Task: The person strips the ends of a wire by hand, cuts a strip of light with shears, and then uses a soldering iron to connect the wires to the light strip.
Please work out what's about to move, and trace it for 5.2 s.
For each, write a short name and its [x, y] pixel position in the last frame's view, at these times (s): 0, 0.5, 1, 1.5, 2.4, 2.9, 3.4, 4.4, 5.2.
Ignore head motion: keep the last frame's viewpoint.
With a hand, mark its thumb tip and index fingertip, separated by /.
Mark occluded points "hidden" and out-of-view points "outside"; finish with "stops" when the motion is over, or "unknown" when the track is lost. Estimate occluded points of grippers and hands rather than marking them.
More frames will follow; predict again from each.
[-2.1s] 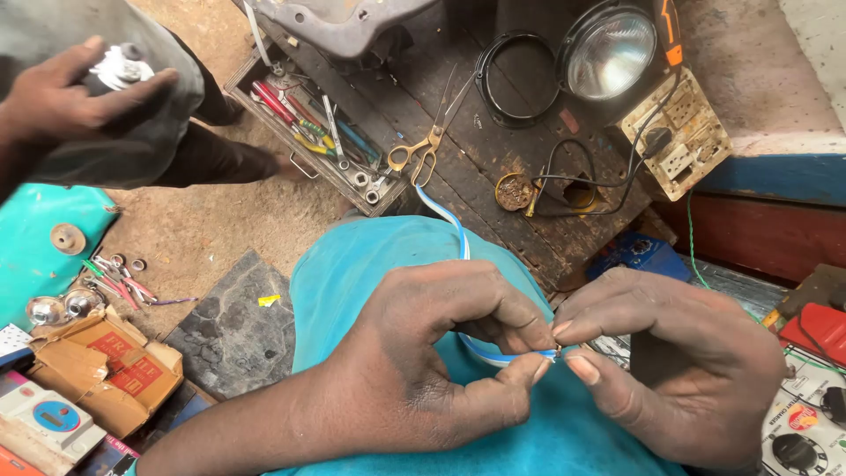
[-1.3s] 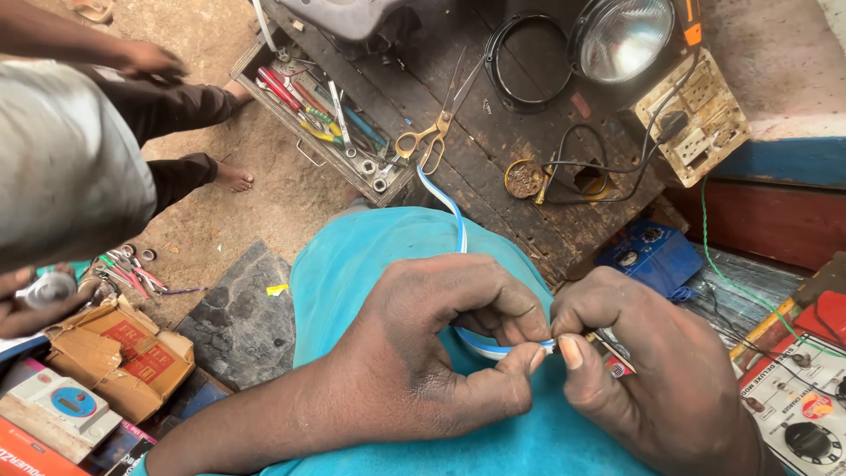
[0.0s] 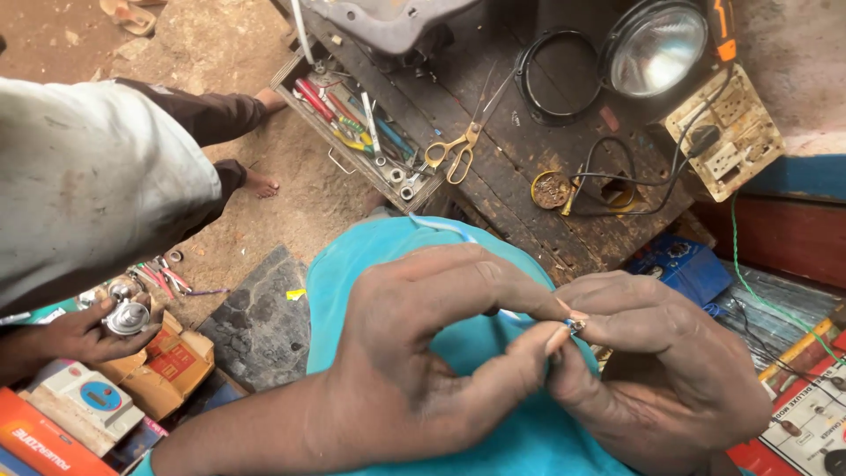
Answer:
blue and white light strip: [471, 241] [515, 252] [460, 222] [451, 223] [485, 293] [495, 277] stops
left hand: [549, 344]/[557, 311] [504, 328]/[496, 314] [514, 340]/[501, 325] [495, 317]/[500, 309] [512, 434]/[549, 407] [535, 375]/[532, 347] [554, 370]/[535, 352] [559, 365]/[547, 337] [571, 363]/[557, 338]
right hand: [546, 345]/[585, 318] [488, 347]/[529, 320] [527, 352]/[527, 317] [516, 347]/[520, 319] [655, 436]/[591, 394] [603, 369]/[571, 311] [611, 313]/[573, 327] [634, 331]/[581, 324] [624, 339]/[596, 333]

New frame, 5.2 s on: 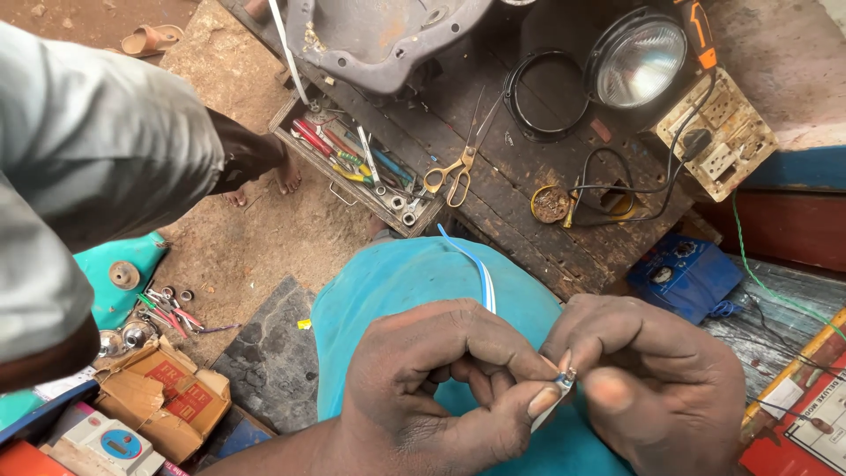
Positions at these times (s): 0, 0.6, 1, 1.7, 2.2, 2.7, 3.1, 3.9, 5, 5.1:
blue and white light strip: [489, 296] [463, 360] [245, 229] [349, 183] [365, 184] [343, 152] stops
brass-handled shears: [468, 156] [468, 156] [468, 156] [495, 218] [473, 206] [468, 200] [448, 183] stops
thin red and black wires: outside outside outside outside outside outside outside hidden [469, 266] [499, 277]
left hand: [545, 406]/[531, 381] [523, 360]/[536, 336] [366, 208]/[357, 188] [460, 170]/[462, 161] [468, 191]/[467, 179] [379, 223]/[382, 211] [259, 275]/[255, 268] [233, 321]/[233, 324] [468, 267]/[462, 266] [525, 300]/[510, 294]
right hand: [599, 375]/[575, 366] [650, 347]/[625, 337] [501, 240]/[497, 241] [483, 224]/[507, 203] [468, 205]/[485, 191] [456, 217]/[477, 195] [410, 84]/[410, 74] [339, 4]/outside [480, 318]/[486, 280] [537, 352]/[547, 320]

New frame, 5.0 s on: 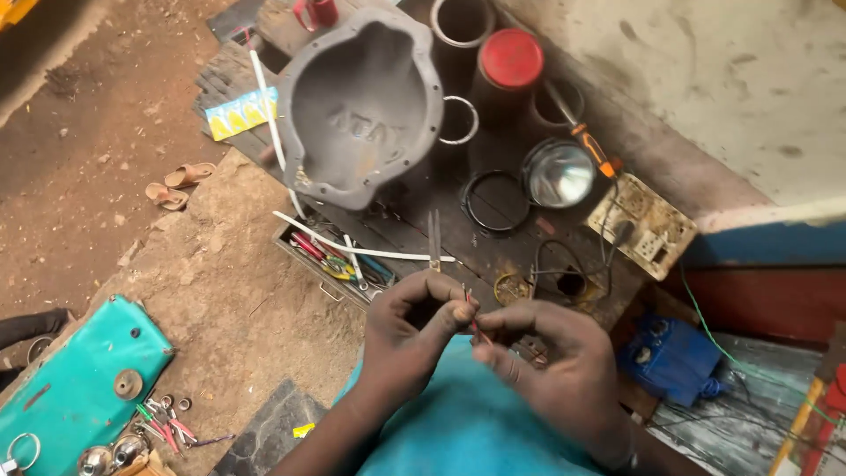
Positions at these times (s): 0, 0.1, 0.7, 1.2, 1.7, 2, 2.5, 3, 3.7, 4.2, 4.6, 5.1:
thin red and black wires: [478, 328] [508, 339] [603, 369] [596, 349] [569, 308] [571, 314] [557, 294] [563, 303] [556, 300] [554, 297] [551, 294] [548, 290]
orange and black soldering iron: [579, 128] [579, 128] [579, 128] [579, 128] [579, 128] [579, 128] [712, 157] [688, 277] [666, 273] [660, 274] [653, 272] [651, 270]
left hand: [469, 310]/[466, 312] [513, 337]/[504, 335] [638, 382]/[634, 367] [640, 356]/[635, 343] [603, 289]/[588, 274] [606, 295]/[592, 284] [578, 273]/[564, 261] [574, 277]/[560, 265] [560, 278]/[551, 266] [559, 276]/[547, 262] stops
right hand: [479, 352]/[484, 322] [522, 376]/[528, 349] [665, 402]/[661, 383] [644, 381]/[664, 368] [677, 224]/[661, 223] [705, 147]/[666, 153] [737, 170]/[714, 160] [736, 282]/[696, 279] [713, 270]/[682, 276] [704, 270]/[672, 278] [696, 267]/[666, 274] [693, 265]/[666, 277]

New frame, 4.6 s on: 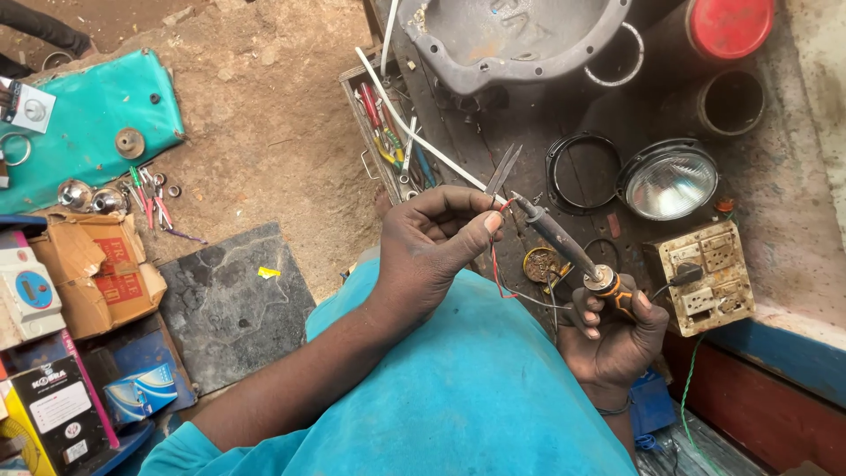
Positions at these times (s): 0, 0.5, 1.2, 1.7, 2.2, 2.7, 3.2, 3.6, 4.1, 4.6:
thin red and black wires: [494, 251] [497, 244] [472, 224] [500, 252] [515, 278] [540, 271] hidden hidden hidden [643, 285]
orange and black soldering iron: [600, 279] [598, 277] [595, 274] [735, 348] [700, 423] [690, 424] [686, 415] [677, 408] [679, 406] [671, 404]
left hand: [492, 223]/[492, 206] [496, 221]/[491, 208] [496, 224]/[489, 211] [513, 236]/[512, 227] [542, 263]/[537, 252] [534, 263]/[531, 257] [540, 264]/[539, 262] [537, 266]/[537, 264] [534, 262]/[532, 258] [642, 278]/[640, 273]
right hand: [646, 296]/[613, 289] [644, 294]/[612, 292] [640, 290]/[605, 288] [766, 387]/[743, 367] [740, 470]/[716, 452] [728, 468]/[707, 451] [723, 458]/[702, 440] [715, 451]/[698, 440] [718, 449]/[696, 437] [709, 446]/[689, 425]

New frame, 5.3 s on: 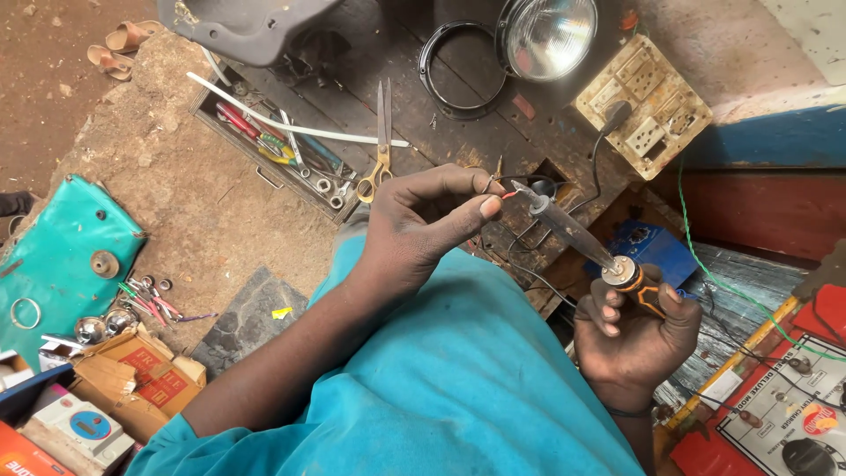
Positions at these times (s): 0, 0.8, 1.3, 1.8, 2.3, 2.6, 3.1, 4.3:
thin red and black wires: [500, 201] [508, 195] [508, 189] [507, 188] [507, 189] [509, 189] [506, 186] [503, 180]
orange and black soldering iron: [620, 271] [609, 265] [604, 261] [601, 256] stops
left hand: [491, 207]/[498, 193] [501, 197]/[508, 182] [501, 193]/[508, 178] [500, 191]/[507, 182] [502, 192]/[509, 177] [505, 195]/[502, 178] [501, 198]/[498, 180] [496, 194]/[492, 177]
right hand: [674, 290]/[640, 284] [656, 276]/[613, 271] [645, 270]/[607, 264] [642, 266]/[605, 261] [640, 267]/[604, 260] [640, 265]/[601, 259] stops

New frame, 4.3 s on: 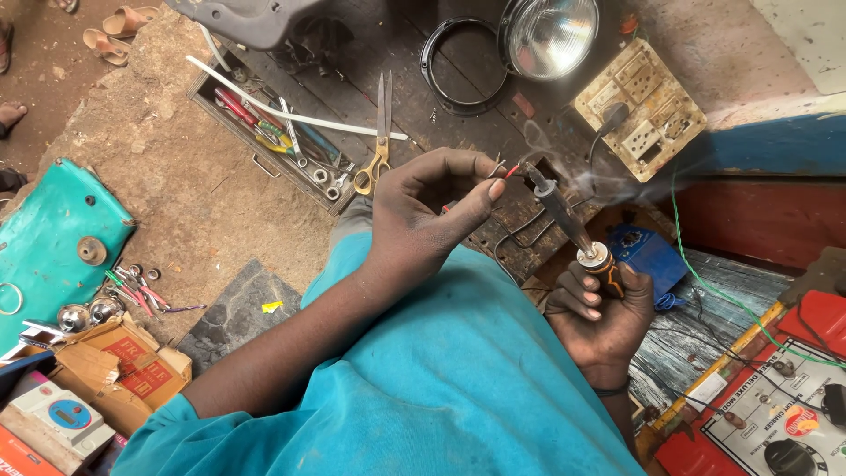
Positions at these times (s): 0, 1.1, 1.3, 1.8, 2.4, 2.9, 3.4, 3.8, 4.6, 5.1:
right hand: [630, 266]/[594, 258] [630, 266]/[596, 259] [631, 267]/[597, 259] [629, 265]/[595, 259] [627, 262]/[594, 256] [628, 261]/[593, 255] [649, 260]/[613, 249] [649, 261]/[610, 248] [644, 261]/[604, 251] [642, 261]/[602, 250]

